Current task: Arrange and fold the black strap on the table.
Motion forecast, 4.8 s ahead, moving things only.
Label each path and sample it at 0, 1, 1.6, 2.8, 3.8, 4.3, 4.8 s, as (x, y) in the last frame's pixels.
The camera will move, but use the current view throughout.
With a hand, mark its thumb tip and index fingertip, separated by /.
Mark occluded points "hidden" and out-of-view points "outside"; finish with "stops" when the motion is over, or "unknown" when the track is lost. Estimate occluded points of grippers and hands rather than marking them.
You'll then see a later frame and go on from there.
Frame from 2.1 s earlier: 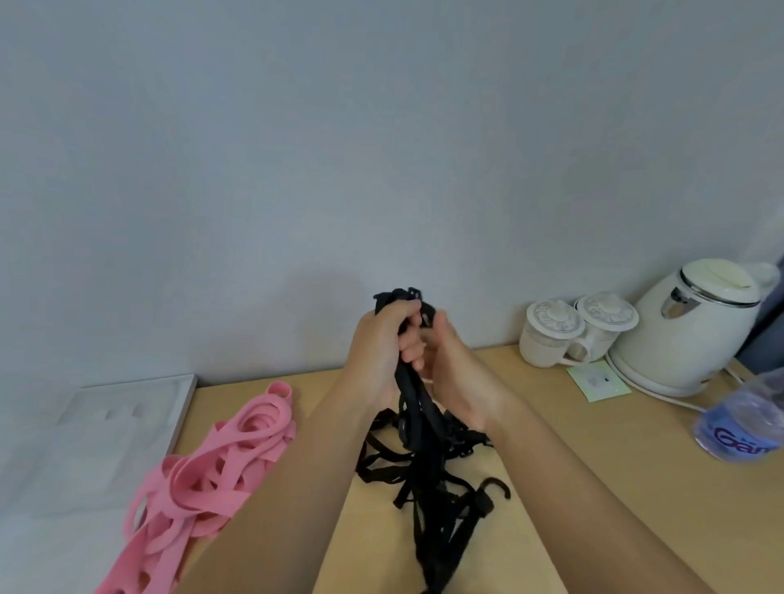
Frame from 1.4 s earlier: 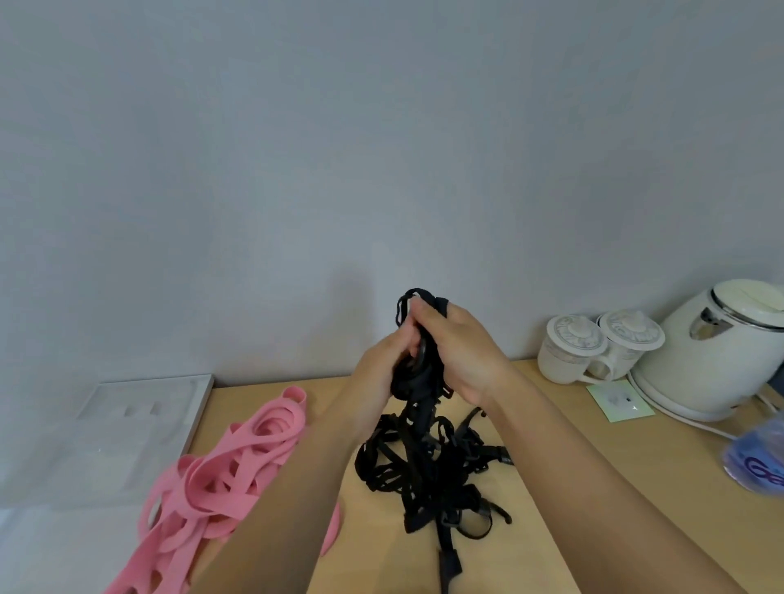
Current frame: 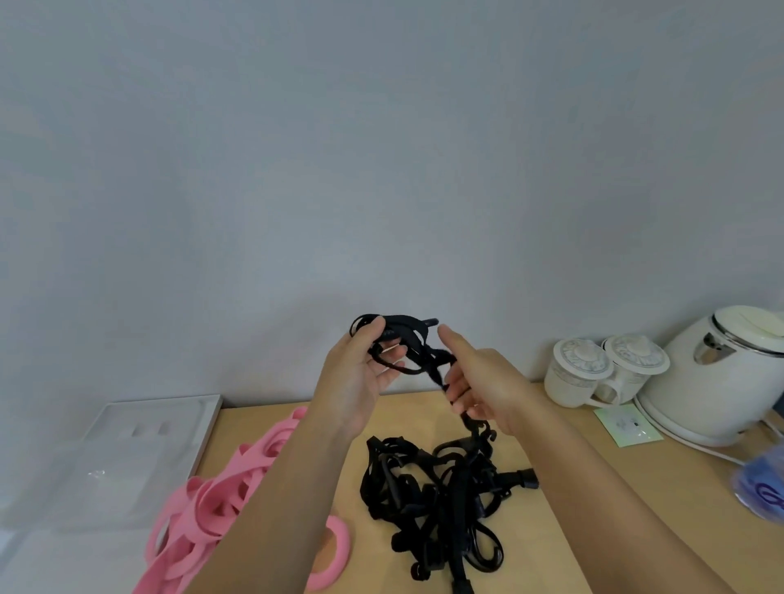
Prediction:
black strap with hooks: (410, 343) (413, 329) (420, 286) (408, 253) (412, 282) (448, 298) (441, 331)
left hand: (385, 318)/(398, 322) (396, 265)/(413, 285) (394, 198)/(435, 216) (412, 252)/(415, 251) (404, 229)/(395, 219) (431, 282)/(423, 290) (404, 342)/(419, 363)
right hand: (438, 329)/(439, 379) (414, 309)/(429, 256) (397, 162)/(397, 199) (421, 263)/(431, 217) (403, 311)/(409, 319) (417, 294)/(416, 306) (445, 293)/(446, 303)

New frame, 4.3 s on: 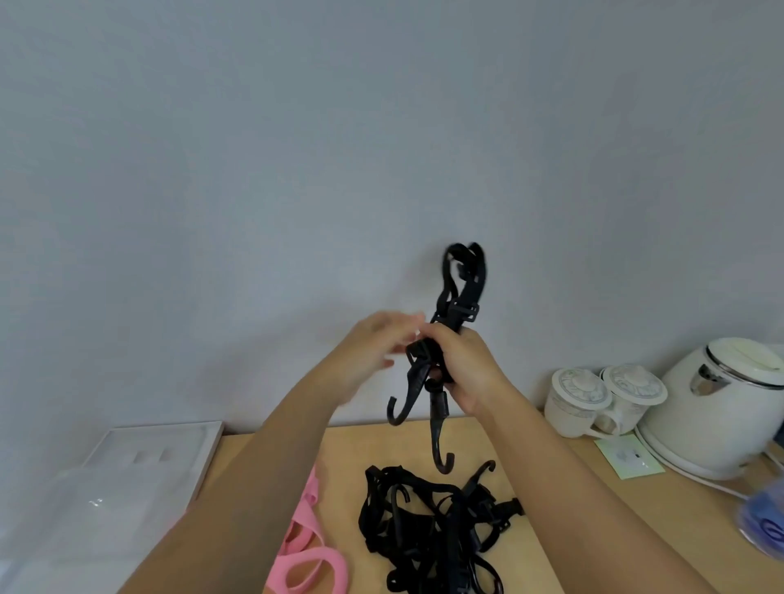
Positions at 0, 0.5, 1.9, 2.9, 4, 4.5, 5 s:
black strap with hooks: (446, 331) (439, 362) (407, 407) (404, 389) (410, 401) (399, 390) (400, 383)
left hand: (430, 316)/(422, 323) (404, 373)/(418, 394) (397, 432)/(398, 414) (388, 418)/(366, 408) (414, 375)/(416, 391) (425, 371)/(412, 373) (423, 357)/(406, 359)
right hand: (417, 326)/(415, 339) (444, 326)/(444, 335) (398, 436)/(389, 369) (429, 404)/(437, 406) (377, 452)/(372, 435) (382, 424)/(386, 401) (398, 414)/(395, 397)

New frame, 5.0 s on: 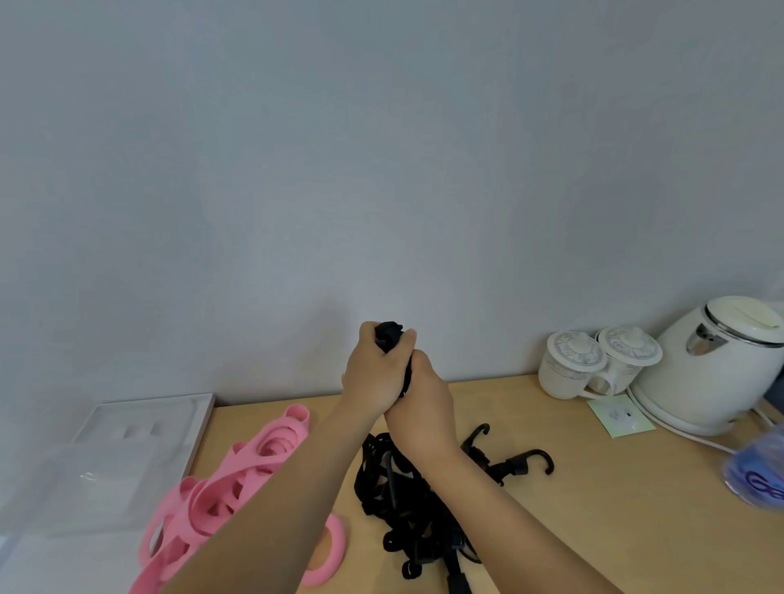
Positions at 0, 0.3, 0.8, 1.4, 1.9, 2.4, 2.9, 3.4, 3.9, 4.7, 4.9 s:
black strap with hooks: (392, 352) (392, 351) (390, 369) (386, 412) (377, 398) (394, 378) (389, 382) (402, 390) (389, 390) (400, 381) (399, 381)
left hand: (416, 324)/(399, 327) (417, 329)/(400, 326) (416, 338)/(398, 326) (391, 453)/(381, 422) (359, 412)/(351, 409) (348, 374)/(342, 379) (345, 374)/(335, 378) (360, 396)/(355, 394) (348, 380)/(342, 395) (356, 378)/(345, 390) (358, 385)/(351, 396)
right hand: (392, 383)/(388, 366) (381, 380)/(382, 358) (394, 399)/(387, 366) (396, 424)/(383, 395) (384, 410)/(363, 365) (421, 372)/(418, 359) (413, 374)/(414, 371) (410, 366)/(404, 363) (418, 416)/(419, 398) (441, 367)/(444, 365) (441, 361)/(435, 352)

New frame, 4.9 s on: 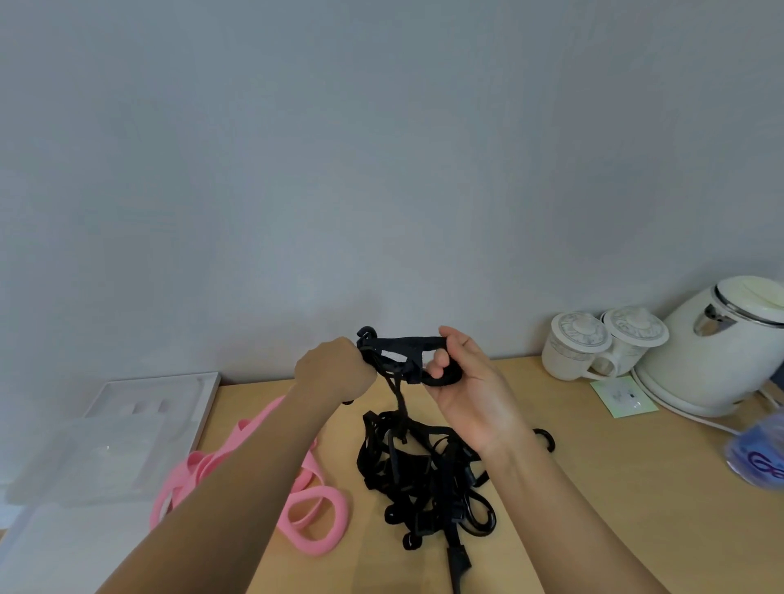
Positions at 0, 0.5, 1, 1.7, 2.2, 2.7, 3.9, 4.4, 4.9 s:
black strap with hooks: (401, 359) (397, 359) (399, 335) (404, 329) (396, 341) (382, 338) (414, 421) (421, 370) (396, 358)
left hand: (360, 363)/(353, 373) (366, 380)/(352, 379) (367, 348)/(360, 354) (389, 362)/(380, 357) (364, 364)/(350, 358) (347, 327)/(343, 339) unknown
right hand: (443, 338)/(437, 329) (404, 371)/(413, 327) (422, 320)/(419, 298) (418, 373)/(435, 306) (423, 359)/(410, 330) (387, 356)/(387, 322) (414, 390)/(396, 388) (430, 319)/(416, 311) (419, 334)/(416, 343)

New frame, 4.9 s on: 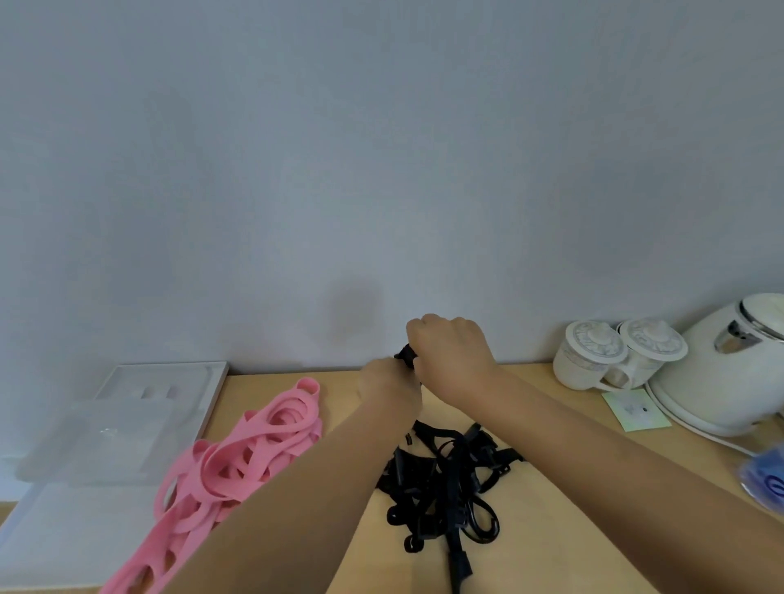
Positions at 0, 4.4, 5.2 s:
black strap with hooks: (407, 359) (434, 340) (437, 363)
left hand: (396, 379)/(397, 391) (464, 392)/(459, 380) (452, 385)/(438, 360)
right hand: (432, 336)/(429, 345) (451, 264)/(425, 295) (437, 344)/(440, 348)

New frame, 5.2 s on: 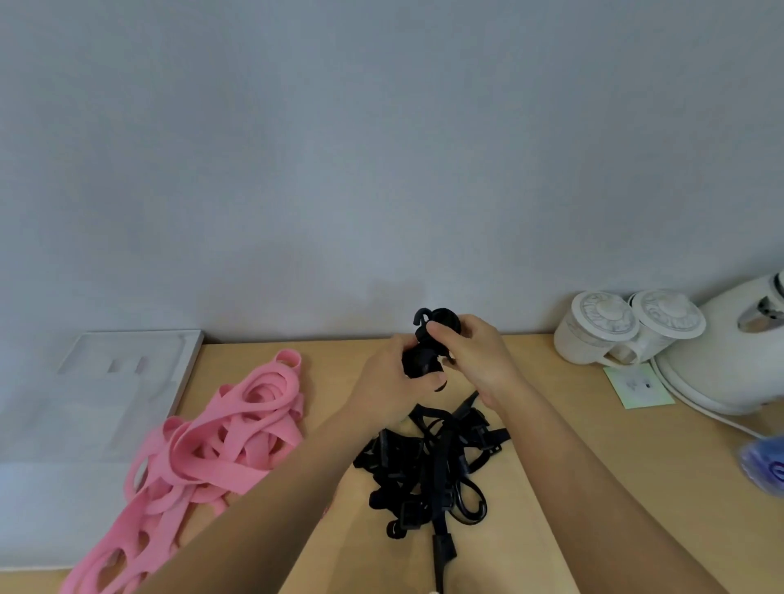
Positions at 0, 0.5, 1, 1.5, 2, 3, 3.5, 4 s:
black strap with hooks: (429, 343) (438, 369) stops
black strap with hooks: hidden hidden hidden hidden (456, 386) (394, 301) (389, 287) (392, 256)
tangled bunch of black straps: (429, 465) (429, 465) (427, 462) (430, 455) (426, 465) (392, 513) stops
left hand: (444, 368)/(430, 339) (437, 383)/(434, 372) (430, 430)/(433, 394) (444, 415)/(439, 417) (465, 406)/(466, 371) (432, 279)/(450, 268) (423, 301)/(418, 306) (440, 237)/(438, 235)
right hand: (429, 322)/(433, 325) (446, 346)/(444, 351) (443, 387)/(432, 382) (469, 453)/(454, 427) (475, 369)/(460, 370) (419, 267)/(402, 259) (531, 205)/(502, 193) (451, 255)/(453, 206)

